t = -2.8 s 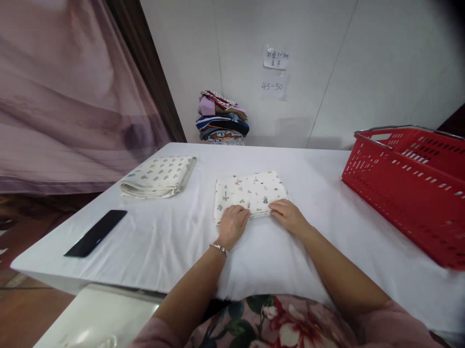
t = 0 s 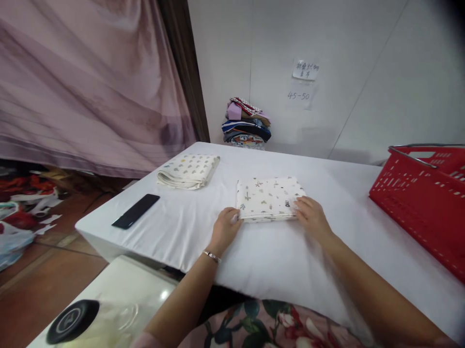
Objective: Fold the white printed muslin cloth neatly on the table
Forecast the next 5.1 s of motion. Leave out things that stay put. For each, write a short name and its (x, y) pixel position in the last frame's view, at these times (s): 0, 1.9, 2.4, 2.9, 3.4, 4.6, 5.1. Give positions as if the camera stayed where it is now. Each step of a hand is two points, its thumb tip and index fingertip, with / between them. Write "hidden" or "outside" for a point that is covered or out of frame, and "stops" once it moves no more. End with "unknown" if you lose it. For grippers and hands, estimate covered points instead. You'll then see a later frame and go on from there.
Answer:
white muslin cloth with small animal prints: (269, 198) (270, 199) (268, 199) (268, 199) (267, 197) (261, 191) (262, 190)
left hand: (240, 220)/(241, 212) (245, 185)/(238, 187) (242, 184)/(235, 180) (252, 186)/(246, 179) (243, 191)/(235, 188) (264, 205)/(265, 205) (263, 203)/(263, 205)
right hand: (297, 210)/(293, 204) (295, 179)/(297, 180) (288, 181)/(293, 181) (277, 187)/(280, 179) (293, 196)/(297, 186) (300, 208)/(290, 205) (297, 205)/(293, 205)

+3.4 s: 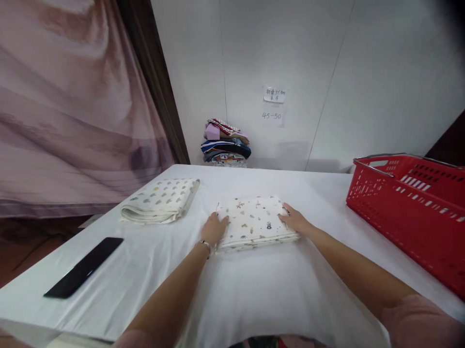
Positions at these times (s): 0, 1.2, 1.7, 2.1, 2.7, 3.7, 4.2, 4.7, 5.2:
left hand: (227, 218)/(218, 215) (252, 232)/(252, 232) (249, 231)/(251, 232) (250, 231)/(251, 232) (250, 231)/(251, 232) (253, 235)/(254, 232) stops
right hand: (280, 216)/(282, 204) (288, 230)/(278, 227) (285, 227)/(281, 227) (277, 232)/(275, 230) (279, 234)/(274, 230) (288, 237)/(281, 230) (287, 231)/(281, 229) (290, 232)/(282, 232) (290, 236)/(282, 233)

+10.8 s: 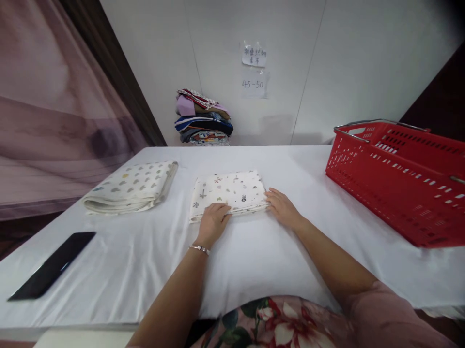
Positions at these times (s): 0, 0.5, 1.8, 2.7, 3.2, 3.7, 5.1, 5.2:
white muslin cloth with small animal prints: (230, 194) (232, 195) (230, 195) (230, 195) (230, 195) (230, 196) (216, 202) (217, 198)
left hand: (229, 214)/(231, 209) (198, 220)/(199, 214) (200, 208)/(203, 204) (213, 209)/(213, 200) (205, 208)/(207, 203) (196, 207)/(186, 204) (169, 203)/(181, 203) (147, 202)/(173, 207)
right hand: (269, 206)/(265, 204) (269, 208)/(265, 204) (269, 208)/(264, 202) (249, 191)/(252, 182) (252, 190)/(252, 180) (255, 186)/(258, 176) (268, 189)/(255, 175) (271, 182)/(260, 166)

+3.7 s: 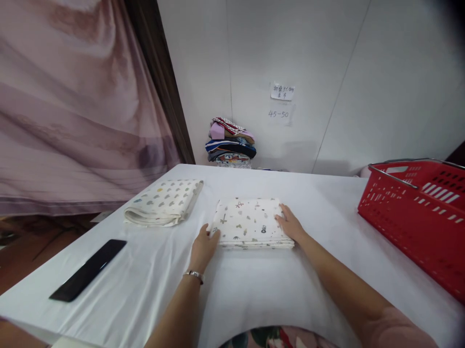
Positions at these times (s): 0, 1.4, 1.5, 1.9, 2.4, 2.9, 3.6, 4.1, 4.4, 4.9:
white muslin cloth with small animal prints: (251, 222) (241, 233) (244, 231) (253, 255) (253, 253) (254, 255) (253, 254) stops
left hand: (217, 230)/(208, 225) (199, 227)/(208, 227) (182, 225)/(201, 232) (214, 226)/(204, 237) (215, 227)/(209, 225) (230, 221)/(231, 221) (226, 219)/(227, 221) (235, 217)/(236, 212) (242, 226)/(242, 216) (242, 222)/(242, 216)
right hand: (278, 216)/(281, 204) (295, 226)/(282, 209) (301, 221)/(290, 202) (279, 212)/(273, 203) (272, 213)/(269, 212) (260, 219)/(260, 221) (257, 214)/(258, 218) (256, 213)/(259, 218) (253, 219)/(250, 210) (269, 221)/(268, 211)

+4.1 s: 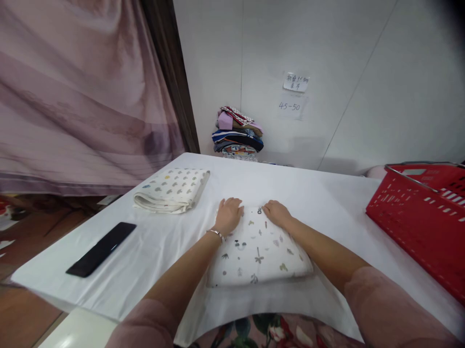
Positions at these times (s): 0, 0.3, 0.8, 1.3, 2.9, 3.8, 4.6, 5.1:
white muslin cloth with small animal prints: (258, 244) (258, 243) (258, 242) (257, 241) (273, 222) (274, 228) stops
left hand: (241, 208)/(242, 204) (249, 218)/(248, 208) (248, 214)/(248, 208) (239, 206)/(234, 213) (244, 217)/(242, 223) (244, 223)/(242, 219) (244, 225)/(244, 231) (244, 226)/(245, 232)
right hand: (263, 206)/(264, 211) (259, 212)/(256, 202) (275, 214)/(274, 205) (289, 233)/(292, 214) (295, 198)/(298, 189) unknown

